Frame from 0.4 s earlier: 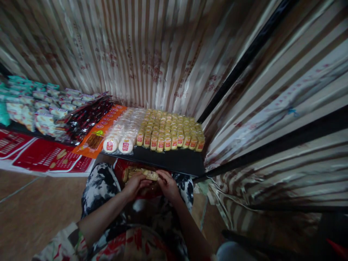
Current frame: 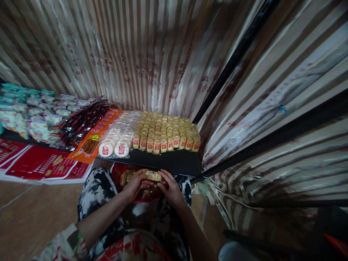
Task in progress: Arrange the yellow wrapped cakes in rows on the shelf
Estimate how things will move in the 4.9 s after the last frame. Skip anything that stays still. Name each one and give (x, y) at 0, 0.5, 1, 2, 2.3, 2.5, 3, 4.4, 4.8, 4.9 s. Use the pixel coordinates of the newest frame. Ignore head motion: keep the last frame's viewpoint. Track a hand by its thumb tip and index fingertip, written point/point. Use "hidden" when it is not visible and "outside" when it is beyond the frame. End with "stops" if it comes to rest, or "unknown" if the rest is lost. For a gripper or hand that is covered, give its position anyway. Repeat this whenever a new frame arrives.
yellow wrapped cake: (153, 175) (161, 174) (169, 172) (191, 147) stops
left hand: (147, 177)/(148, 172) (154, 171)/(158, 177) (167, 171)/(165, 171) (192, 147)/(195, 144) (192, 145)/(195, 140) (191, 148)/(195, 142) (185, 155)/(191, 150) unknown
right hand: (160, 184)/(157, 173) (167, 177)/(165, 171) (178, 171)/(173, 178) (190, 163)/(192, 153) (191, 160)/(191, 150) stops

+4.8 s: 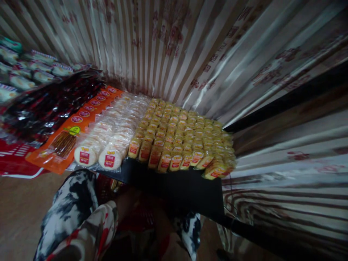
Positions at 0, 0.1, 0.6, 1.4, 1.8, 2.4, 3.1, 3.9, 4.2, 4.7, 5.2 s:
yellow wrapped cake: hidden hidden hidden (139, 202) (150, 207) (180, 209) (204, 190) (226, 183) (227, 178) (227, 178) (225, 174)

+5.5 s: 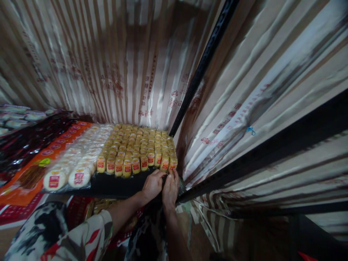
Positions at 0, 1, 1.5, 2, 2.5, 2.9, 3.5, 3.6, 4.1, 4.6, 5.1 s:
yellow wrapped cake: hidden hidden hidden hidden (109, 212) (119, 208) (143, 182) (147, 175) (157, 163) stops
left hand: (160, 178)/(168, 176) (118, 203)/(121, 200) (119, 194)/(120, 193) (109, 199)/(109, 201) (102, 211)/(101, 208) (110, 209)/(110, 202) (138, 181)/(141, 169) (143, 175)/(147, 165) (154, 164)/(160, 158) (155, 164)/(158, 154) (155, 167)/(157, 163)

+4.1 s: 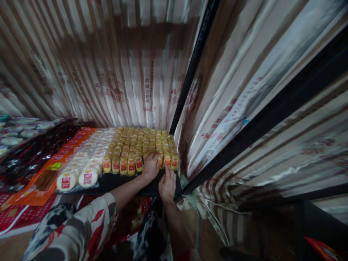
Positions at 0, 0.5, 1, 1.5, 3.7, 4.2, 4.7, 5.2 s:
yellow wrapped cake: hidden hidden hidden hidden hidden hidden (120, 203) (116, 210)
left hand: (156, 161)/(161, 155) (157, 161)/(159, 151) (157, 164)/(159, 161) (159, 165)/(161, 163) unknown

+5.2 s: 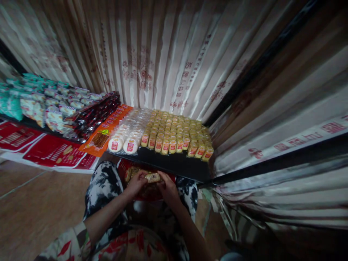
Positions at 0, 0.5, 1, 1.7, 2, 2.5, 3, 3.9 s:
yellow wrapped cake: (153, 178) (156, 179) (159, 174) (178, 158) (185, 152) (187, 148) stops
left hand: (147, 181)/(148, 175) (148, 176)/(150, 174) (152, 171)/(155, 177) (177, 158)/(177, 153) (185, 151)/(187, 145) (189, 146)/(190, 142) (185, 152)/(191, 146) (178, 161)/(183, 150)
right hand: (160, 184)/(157, 172) (164, 184)/(159, 175) (166, 177)/(163, 176) (189, 165)/(187, 156) (194, 161)/(190, 151) (195, 162)/(193, 151) (194, 164)/(189, 151) (193, 164)/(189, 151)

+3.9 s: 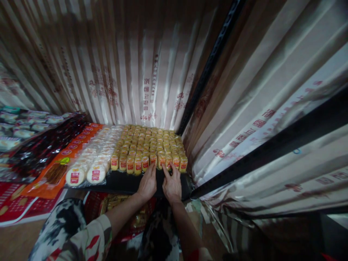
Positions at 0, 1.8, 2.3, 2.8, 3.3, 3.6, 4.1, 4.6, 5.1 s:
yellow wrapped cake: hidden hidden hidden hidden (123, 209) (128, 209) (155, 189) (173, 178) (157, 168)

